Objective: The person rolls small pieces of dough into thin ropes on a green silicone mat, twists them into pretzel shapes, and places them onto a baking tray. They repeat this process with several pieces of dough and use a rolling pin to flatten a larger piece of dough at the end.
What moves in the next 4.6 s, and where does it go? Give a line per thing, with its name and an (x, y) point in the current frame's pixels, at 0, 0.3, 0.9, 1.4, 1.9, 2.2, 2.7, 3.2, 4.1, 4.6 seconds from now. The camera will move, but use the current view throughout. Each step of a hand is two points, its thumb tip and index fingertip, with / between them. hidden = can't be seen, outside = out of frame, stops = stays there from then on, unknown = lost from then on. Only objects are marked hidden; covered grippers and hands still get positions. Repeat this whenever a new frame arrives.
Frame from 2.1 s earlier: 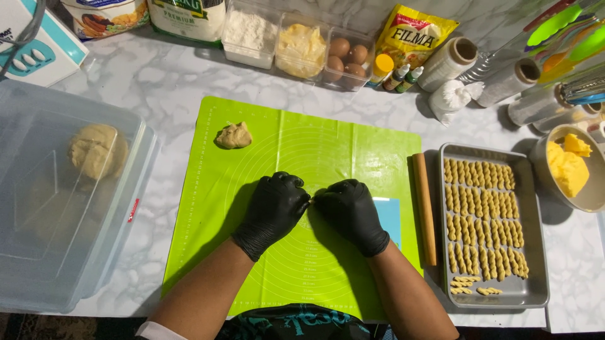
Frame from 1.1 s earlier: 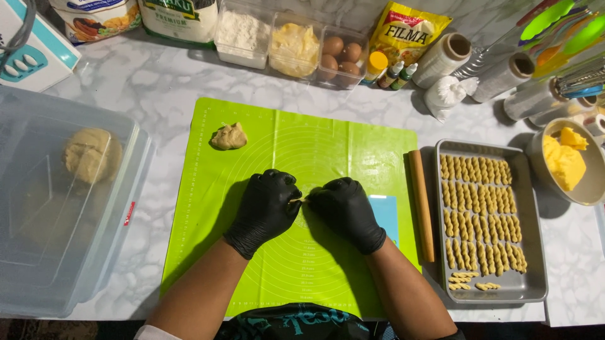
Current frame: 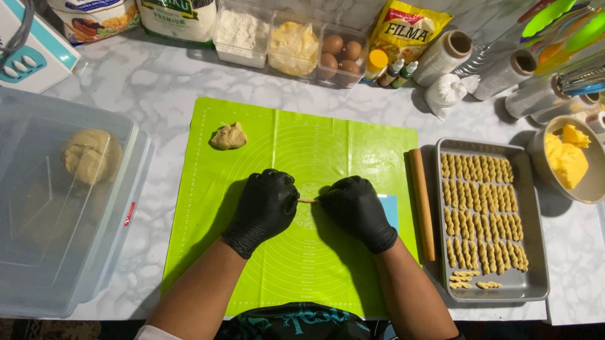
left hand: (294, 198)/(291, 198) (293, 200)/(290, 199) (291, 197)/(284, 204) (293, 202)/(290, 200) (298, 205)/(296, 197) (304, 200)/(302, 200) (307, 199)/(302, 200) (297, 203)/(306, 188) (308, 247)/(311, 206) (303, 250)/(310, 208)
right hand: (319, 202)/(324, 203) (322, 205)/(326, 204) (326, 208)/(330, 204) (332, 208)/(335, 202) (330, 211)/(331, 202) (325, 210)/(327, 204) (311, 208)/(316, 200) (308, 206)/(310, 200) (313, 249)/(314, 211) (313, 256)/(313, 216)

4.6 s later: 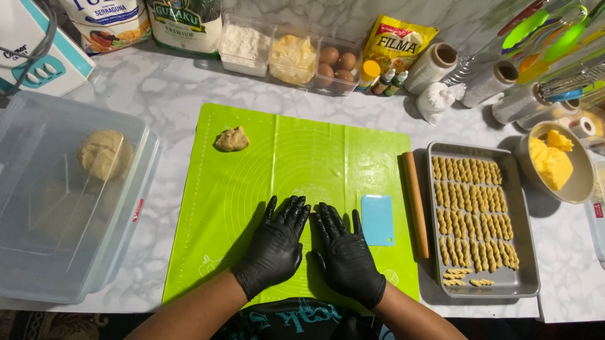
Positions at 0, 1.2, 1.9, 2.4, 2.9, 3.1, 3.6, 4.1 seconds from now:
thin dough rope: hidden (306, 205) hidden hidden (314, 213) (314, 201) (322, 203) (315, 214)
left hand: (302, 246)/(308, 206) (299, 236)/(302, 194) (308, 234)/(302, 195) (303, 231)/(302, 188) (300, 254)/(305, 212) (305, 230)/(307, 188) (299, 223)/(304, 177) (298, 253)/(306, 211)
right hand: (311, 251)/(312, 213) (309, 234)/(311, 200) (304, 235)/(309, 199) (314, 229)/(318, 193) (317, 253)/(321, 212) (317, 229)/(321, 189) (332, 222)/(340, 181) (319, 258)/(324, 217)

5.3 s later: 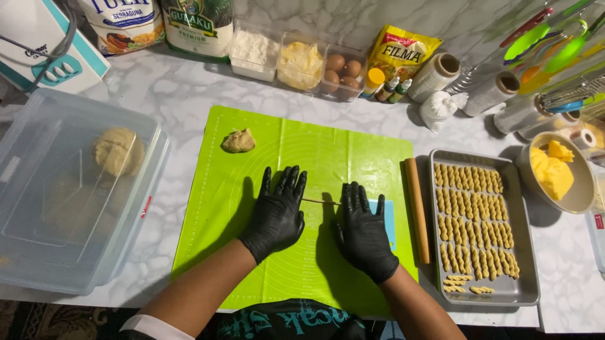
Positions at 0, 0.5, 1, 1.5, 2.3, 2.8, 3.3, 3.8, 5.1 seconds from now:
left hand: (301, 215)/(307, 173) (300, 232)/(308, 191) (306, 225)/(308, 187) (308, 226)/(309, 185) (285, 202)/(291, 189) (285, 187)/(285, 184) (283, 205)/(295, 171) (276, 221)/(281, 189) (282, 234)/(289, 199)
right hand: (335, 224)/(344, 186) (329, 233)/(336, 195) (331, 233)/(342, 196) (335, 229)/(345, 195) (351, 208)/(350, 199) (344, 217)/(344, 215) (342, 246)/(345, 224) (342, 241)/(343, 219) (346, 233)/(344, 209)

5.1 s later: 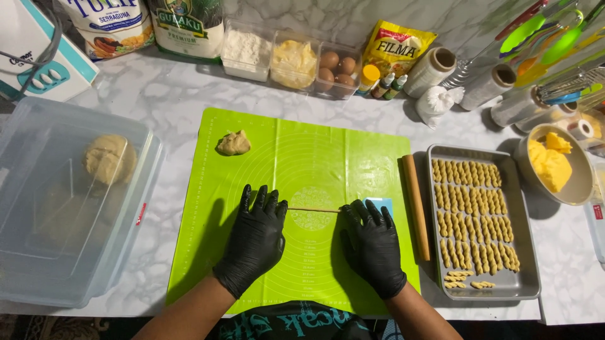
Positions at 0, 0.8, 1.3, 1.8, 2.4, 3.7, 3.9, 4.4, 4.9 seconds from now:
thin dough rope: (313, 210) (313, 212) (314, 211) (314, 211) (315, 216) (309, 214) (310, 213) (312, 212) (300, 210)
left hand: (280, 234)/(286, 200) (284, 238)/(284, 208) (283, 210)/(279, 213) (277, 224)/(282, 219) (284, 227)/(286, 203) (281, 220)/(275, 223) (282, 218)/(277, 223) (294, 218)/(294, 209) (296, 214)/(300, 205)
right hand: (344, 232)/(342, 208) (343, 229)/(340, 206) (339, 206)/(339, 198) (340, 191)/(339, 192) (351, 210)/(350, 207) (334, 197)/(340, 192) (330, 195)/(338, 191) (333, 201)/(334, 188) (307, 215)/(307, 207)

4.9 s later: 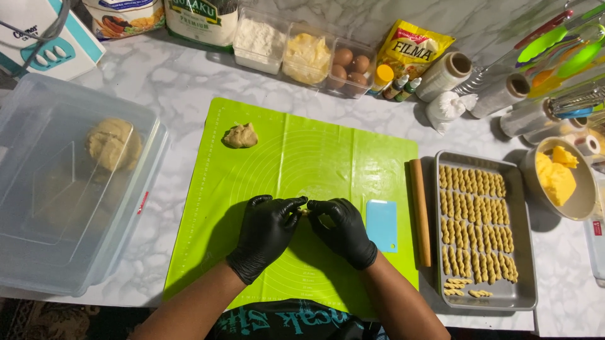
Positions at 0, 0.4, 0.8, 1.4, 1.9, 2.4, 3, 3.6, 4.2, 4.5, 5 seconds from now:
thin dough rope: (304, 209) (304, 211) (317, 213) (338, 216) (334, 203) (328, 199) (328, 200) (323, 199) (324, 202) (321, 200) (316, 200)
left hand: (300, 213)/(305, 204) (300, 214)/(305, 208) (307, 216)/(307, 216) (338, 214)/(341, 217) (330, 203)/(338, 201) (321, 194)/(328, 191) (323, 196)/(324, 191) (318, 201)/(322, 199) (314, 199)/(315, 198) (313, 199)/(315, 199) (311, 201)/(301, 203)
right hand: (311, 215)/(312, 206) (308, 215)/(311, 209) (309, 215)/(312, 210) (344, 195)/(324, 207) (337, 201)/(330, 203) (331, 209)/(330, 205) (336, 202)/(331, 203) (329, 212)/(332, 200) (328, 212)/(331, 197) (329, 208)/(329, 199) (325, 205)/(320, 199)

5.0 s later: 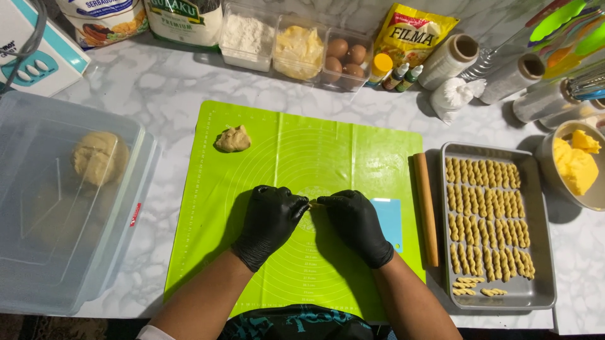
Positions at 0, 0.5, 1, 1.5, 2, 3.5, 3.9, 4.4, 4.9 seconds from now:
light blue plastic dough scraper: (389, 222) (389, 222) (389, 222) (389, 222) (389, 222) (389, 222) (389, 222) (374, 237) (376, 298)
left hand: (307, 204)/(297, 206) (300, 205)/(296, 203) (296, 205)/(294, 203) (295, 202)/(294, 202) (297, 197)/(294, 195) (297, 200)/(298, 186) (287, 202)/(295, 194) (285, 206)/(293, 194) (284, 212)/(301, 192)
right hand: (323, 207)/(318, 200) (320, 211)/(318, 203) (323, 209)/(324, 202) (328, 213)/(328, 202) (329, 211)/(328, 201) (332, 209)/(329, 197) (345, 204)/(341, 188) (360, 263)/(374, 209) (372, 331)/(374, 264)

